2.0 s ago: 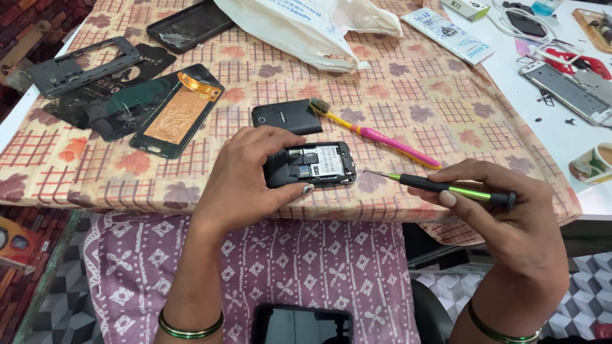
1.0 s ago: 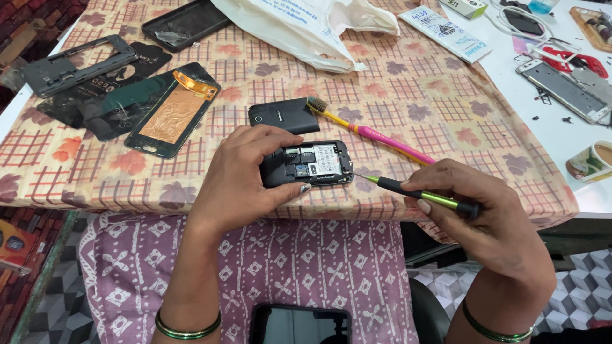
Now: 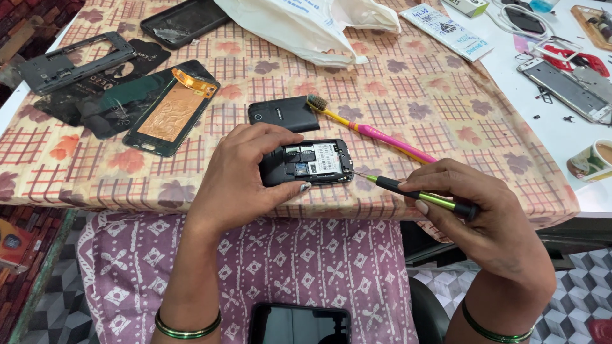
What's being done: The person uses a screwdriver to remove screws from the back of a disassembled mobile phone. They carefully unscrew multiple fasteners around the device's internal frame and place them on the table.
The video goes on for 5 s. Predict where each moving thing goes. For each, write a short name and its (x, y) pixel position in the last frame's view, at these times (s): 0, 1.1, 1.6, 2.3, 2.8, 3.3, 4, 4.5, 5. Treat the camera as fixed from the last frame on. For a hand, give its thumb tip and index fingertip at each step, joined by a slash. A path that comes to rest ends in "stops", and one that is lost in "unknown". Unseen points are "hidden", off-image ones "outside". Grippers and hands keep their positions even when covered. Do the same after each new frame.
black and green precision screwdriver: (418, 194) (420, 193) (420, 193) (419, 195) (408, 190) (389, 128) (364, 119) (359, 124) (358, 120)
left hand: (297, 190)/(296, 144) (299, 188)/(296, 143) (299, 188)/(296, 142) (362, 174)/(364, 158) (380, 186)/(381, 171) (370, 153)/(374, 133) (355, 147)/(354, 131) (353, 148)/(353, 131) (350, 146)/(350, 129)
right hand: (422, 208)/(409, 185) (424, 203)/(410, 183) (425, 205)/(411, 185) (419, 208)/(410, 183) (406, 204)/(406, 173) (398, 167)/(400, 140) (373, 162)/(375, 140) (367, 168)/(371, 147) (366, 171)/(363, 157)

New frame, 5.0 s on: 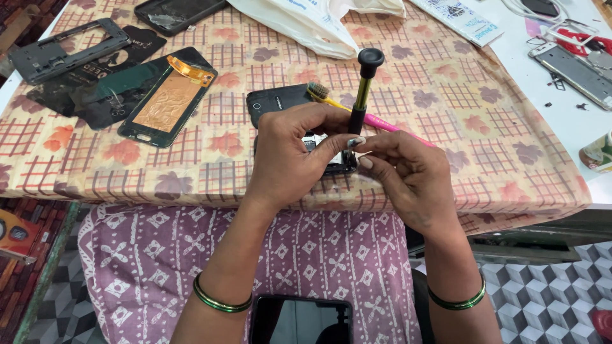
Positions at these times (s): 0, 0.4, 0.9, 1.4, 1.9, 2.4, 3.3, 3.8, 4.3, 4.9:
black and green precision screwdriver: (360, 108) (359, 108) (368, 113) (365, 114) (363, 109) (361, 115) (360, 118) (367, 115) (361, 119) (357, 125)
left hand: (351, 135)/(352, 117) (350, 135)/(351, 118) (353, 140)/(358, 123) (362, 140)/(362, 121) (356, 134)/(361, 111) (364, 137)/(358, 119) (365, 140)/(357, 116) (357, 132)/(361, 110) (359, 138)/(357, 117) (363, 143)/(361, 121)
right hand: (367, 161)/(365, 147) (366, 160)/(364, 149) (363, 150)/(378, 145) (363, 150)/(379, 148) (358, 151)/(377, 152) stops

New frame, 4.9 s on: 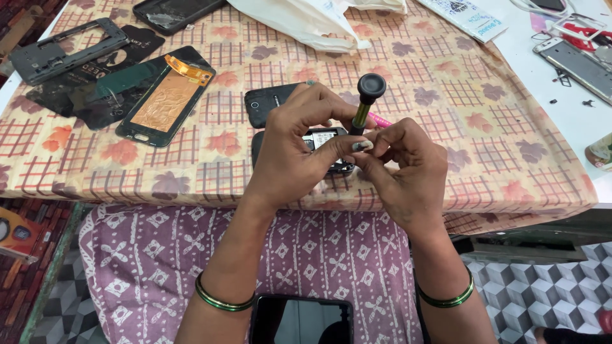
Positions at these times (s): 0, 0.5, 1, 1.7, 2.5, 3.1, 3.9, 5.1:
left hand: (365, 141)/(364, 119) (357, 136)/(362, 112) (355, 139)/(358, 117) (359, 142)/(362, 123) (359, 144)/(357, 125) (364, 151)/(360, 132) (363, 152)/(362, 128) (358, 148)/(352, 128)

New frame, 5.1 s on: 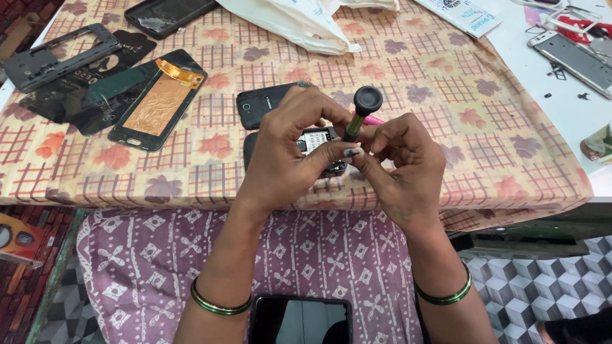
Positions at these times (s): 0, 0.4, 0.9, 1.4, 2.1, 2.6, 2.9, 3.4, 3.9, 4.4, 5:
black and green precision screwdriver: (352, 130) (358, 125) (359, 123) (355, 125) (356, 130) (354, 131) (359, 127) (359, 128) (369, 128) (364, 133) (370, 133)
left hand: (356, 146)/(349, 126) (353, 144)/(355, 120) (347, 141)/(355, 115) (349, 144)/(356, 121) (352, 147)/(358, 126) (358, 149)/(351, 126) (348, 142)/(351, 121) (347, 140)/(351, 125) (357, 147)/(359, 124) (348, 143)/(355, 126) (350, 144)/(355, 128)

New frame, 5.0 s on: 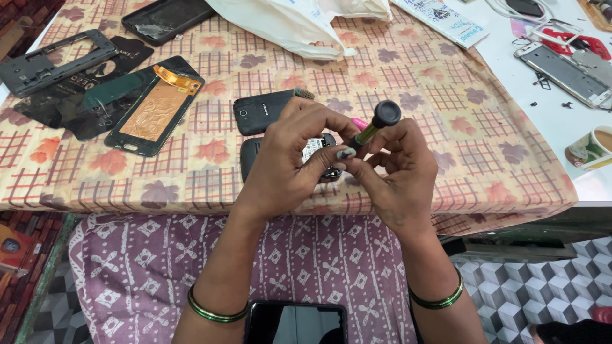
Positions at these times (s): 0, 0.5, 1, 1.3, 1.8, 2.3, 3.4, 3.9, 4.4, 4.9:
black and green precision screwdriver: (362, 139) (377, 147) (401, 136) (418, 139) (427, 137) (410, 143) (391, 142) (385, 134) (378, 137) (372, 128)
left hand: (343, 150)/(348, 133) (347, 156)/(354, 138) (313, 140)/(312, 125) (316, 152)/(313, 134) (315, 154)/(311, 138) (310, 152)/(310, 136) (314, 151)/(310, 138) (317, 157)/(312, 138) (400, 151)/(376, 126) (370, 131)/(374, 112)
right hand: (349, 158)/(376, 145) (356, 156)/(357, 134) (379, 132)/(378, 139) (400, 137)/(390, 129) (386, 145)/(385, 131) (375, 153)/(385, 134) (363, 153)/(368, 136) (351, 148)/(362, 138) (357, 149)/(366, 139) (364, 149)/(360, 133)

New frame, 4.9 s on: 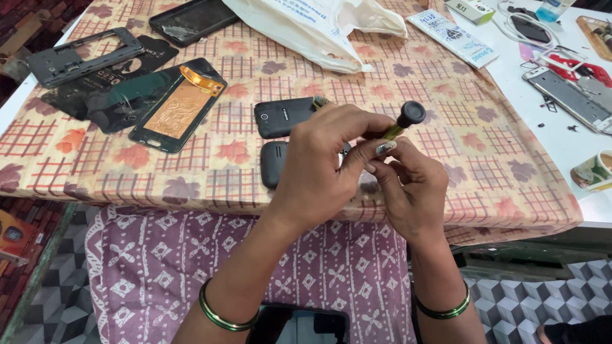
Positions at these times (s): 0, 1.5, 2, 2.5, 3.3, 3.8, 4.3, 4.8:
black and green precision screwdriver: (384, 140) (409, 152) (405, 150) (395, 151) (374, 148) (363, 147) (356, 149) (356, 149)
left hand: (384, 144)/(388, 125) (310, 128)/(301, 119) (314, 196)/(308, 142) (311, 199)/(309, 150) (278, 130)/(262, 112) (295, 137)/(285, 106) (294, 126)/(284, 108) (292, 121)/(286, 116)
right hand: (374, 160)/(371, 144) (401, 144)/(400, 134) (395, 147)/(402, 139) (394, 146)/(397, 139) (372, 153)/(374, 140) (363, 153)/(362, 133) (359, 161)/(356, 137) (358, 160)/(357, 134)

